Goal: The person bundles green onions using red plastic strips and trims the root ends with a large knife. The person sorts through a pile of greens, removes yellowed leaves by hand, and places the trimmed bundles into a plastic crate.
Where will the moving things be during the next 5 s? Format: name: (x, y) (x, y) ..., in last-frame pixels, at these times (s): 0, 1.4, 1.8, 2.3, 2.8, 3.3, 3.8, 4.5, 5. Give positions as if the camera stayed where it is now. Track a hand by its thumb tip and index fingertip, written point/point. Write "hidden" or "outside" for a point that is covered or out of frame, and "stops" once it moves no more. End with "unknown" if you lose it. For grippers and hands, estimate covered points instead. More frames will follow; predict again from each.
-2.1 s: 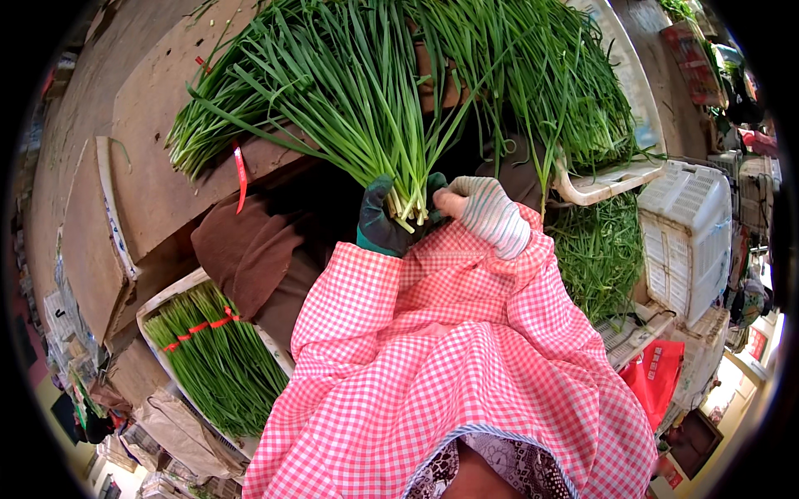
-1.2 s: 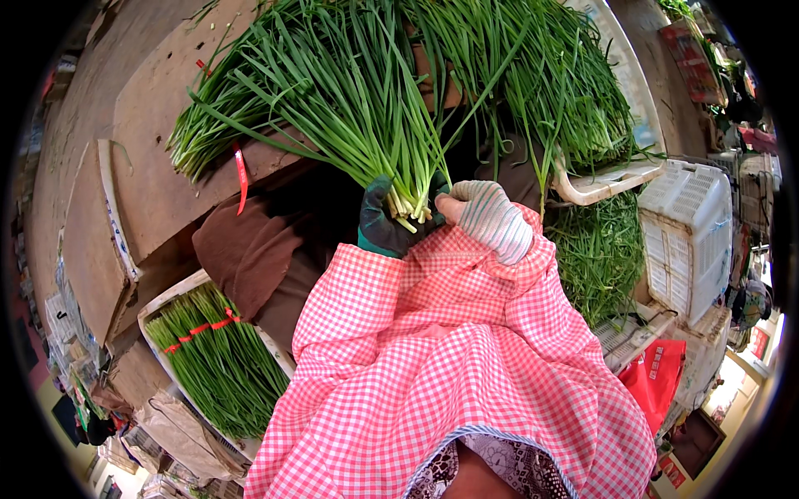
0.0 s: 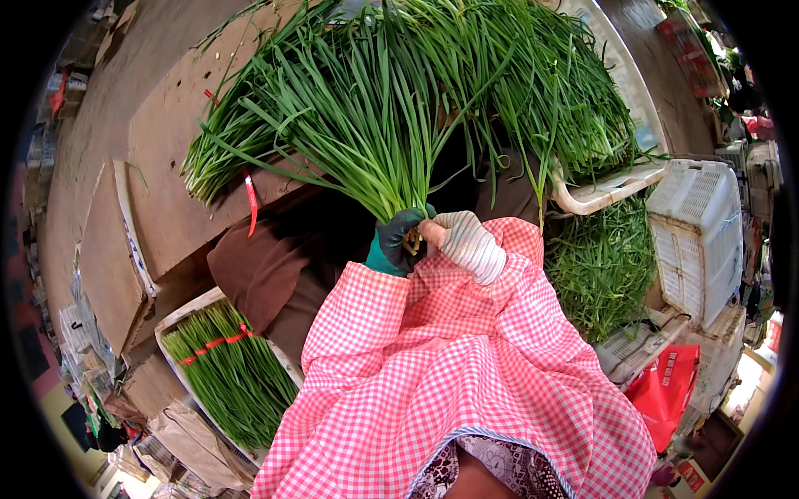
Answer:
bunch of green onions: (368, 135) (372, 128) (385, 139) (384, 139) (390, 133) (384, 143) (392, 142) (405, 141) (410, 138)
left hand: (407, 216)/(417, 208) (414, 225)/(417, 221) (430, 232)/(434, 230) (432, 231)/(435, 230) (440, 225)/(432, 213) (432, 240)/(440, 233) (439, 230)/(440, 221) (449, 234)/(451, 222) (434, 224)/(449, 228)
right hand: (424, 227)/(426, 237) (459, 235)/(465, 228) (418, 200)/(429, 195) (429, 193)/(428, 192) (405, 228)/(432, 167) (422, 212)/(434, 164) (420, 220)/(425, 208) (435, 205)/(435, 200) (441, 205)/(444, 206)

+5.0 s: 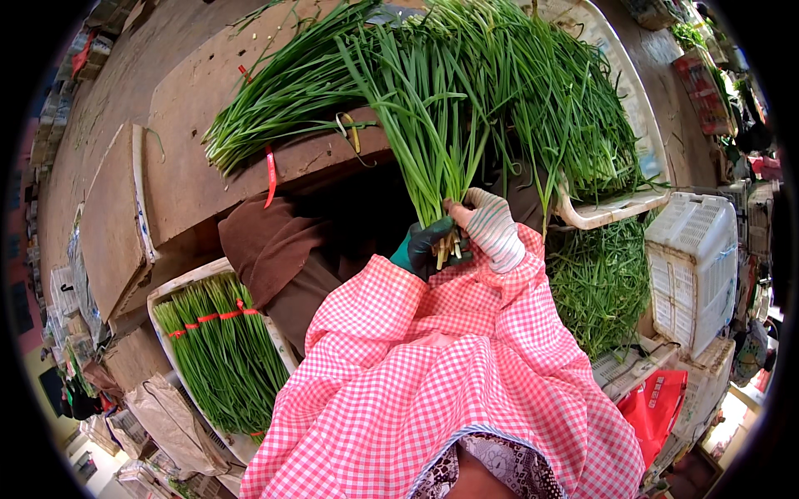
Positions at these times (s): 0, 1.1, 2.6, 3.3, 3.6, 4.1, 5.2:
left hand: (445, 221)/(457, 227) (456, 232)/(461, 230) (425, 216)/(457, 212) (418, 209)/(453, 203) (414, 206)/(451, 199) (445, 224)/(460, 225) (438, 223)/(440, 211)
right hand: (453, 204)/(455, 205) (473, 198)/(476, 194) (464, 175)/(465, 174) (442, 260)/(455, 257) (449, 257)/(457, 255) (468, 240)/(462, 250) (454, 255)/(448, 249)

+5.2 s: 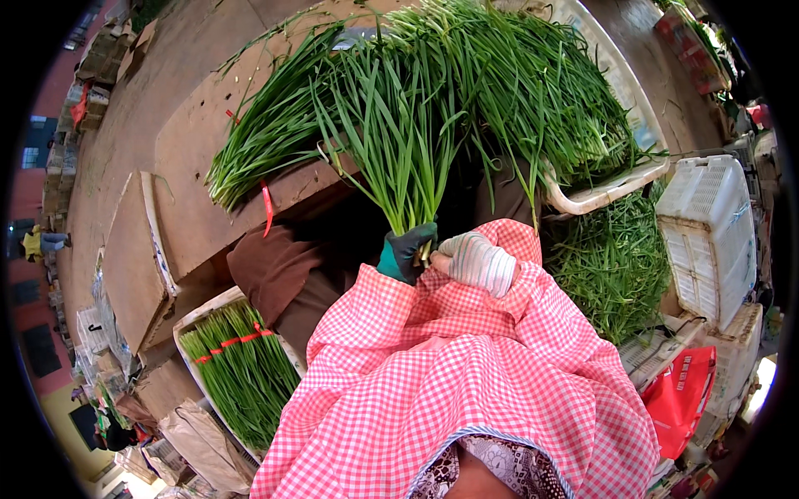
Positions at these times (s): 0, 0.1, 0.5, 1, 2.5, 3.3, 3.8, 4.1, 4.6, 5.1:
bunch of green onions: (397, 150) (392, 147) (430, 178) (334, 7) (259, 140) (261, 138) (261, 124) stops
left hand: (427, 230)/(430, 218) (422, 236)/(420, 219) (327, 210)/(320, 188) (205, 72)/(194, 58) (221, 190)/(209, 185) (223, 190)/(208, 181) (221, 161)/(213, 159) (216, 162)/(214, 157) (231, 243)/(227, 225) (204, 194)/(195, 182)
right hand: (449, 260)/(442, 254) (457, 259)/(449, 252) (439, 262)/(433, 253) (416, 269)/(418, 268) (292, 199)/(297, 188) (286, 203)/(290, 195) (251, 202)/(253, 200) (232, 169)/(224, 160) (236, 176)/(231, 171) (371, 238)/(390, 235)

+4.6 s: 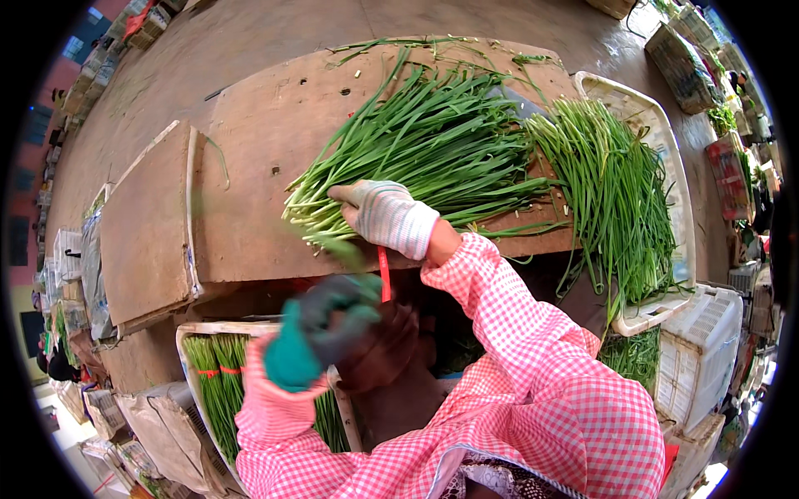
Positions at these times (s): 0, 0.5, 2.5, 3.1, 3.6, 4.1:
bunch of green onions: hidden hidden (621, 201) (594, 177) (588, 180) (592, 187)
single green onion leaf: hidden (521, 318) (577, 319) stops
left hand: (357, 309)/(356, 284) (301, 210)/(289, 188) (558, 138)/(554, 140) (554, 127)/(553, 131) (534, 160)/(538, 145) (569, 137)/(570, 131)
right hand: (350, 205)/(340, 194) (466, 317)/(481, 317) (626, 262)/(621, 256) (601, 160)/(620, 130) (621, 166)/(628, 145) (587, 141)/(583, 120)

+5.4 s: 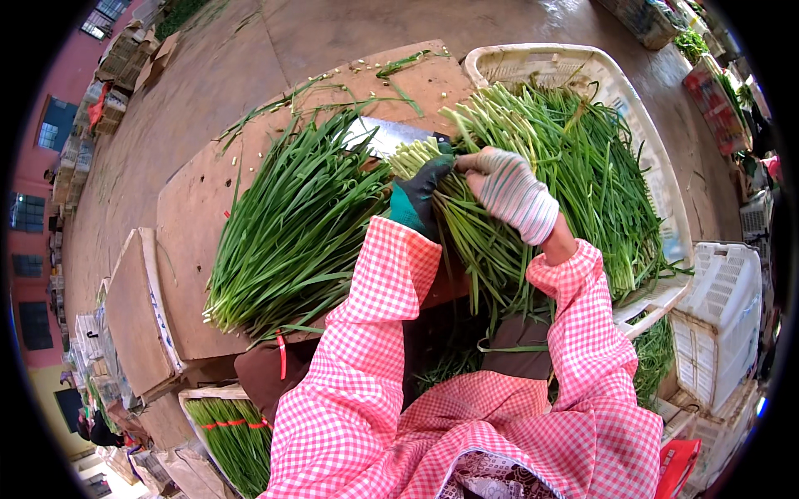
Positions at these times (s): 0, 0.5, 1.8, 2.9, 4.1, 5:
bunch of green onions: (472, 225) (468, 237) (398, 421) (580, 420) (386, 192) (533, 406)
left hand: (440, 164)/(451, 156) (459, 202)/(444, 169) (379, 363)/(378, 316) (480, 311)/(539, 298) (399, 183)/(410, 108) (485, 366)/(493, 350)
right hand: (476, 171)/(463, 164) (481, 178)/(459, 173) (401, 412)/(415, 287) (656, 443)/(682, 337) (415, 280)/(431, 217) (590, 408)/(596, 399)

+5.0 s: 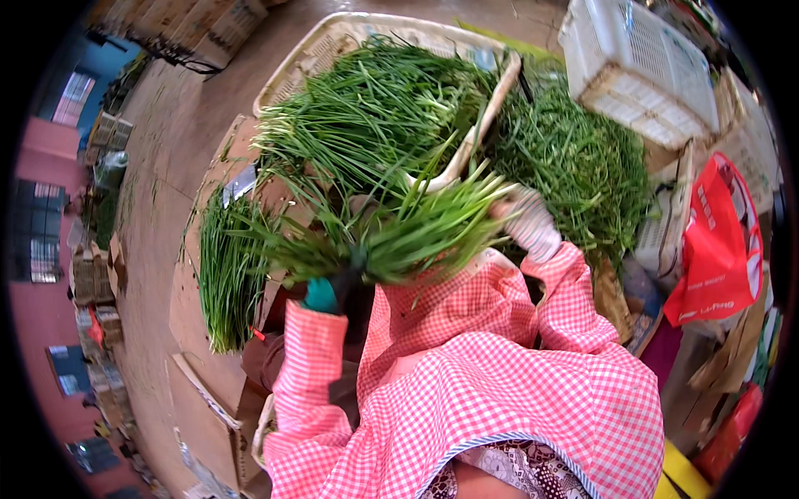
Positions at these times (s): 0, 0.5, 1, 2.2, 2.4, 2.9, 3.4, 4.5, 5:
bunch of green onions: (387, 240) (391, 269) (385, 284) (385, 263) (385, 262) (388, 258) (389, 264) (389, 240) (379, 245)
left hand: (335, 242)/(336, 230) (337, 281)/(341, 273) (349, 279)/(345, 272) (331, 251)/(342, 249) (327, 252)/(340, 245) (325, 252)/(336, 245) (333, 258)/(339, 250) stops
right hand: (483, 210)/(485, 200) (549, 233)/(546, 233) (459, 257)/(454, 230) (543, 243)/(543, 241) (494, 250)/(487, 256) (470, 270)/(465, 256) (508, 247)/(509, 228) (488, 239)/(482, 228) (482, 236)/(478, 230)

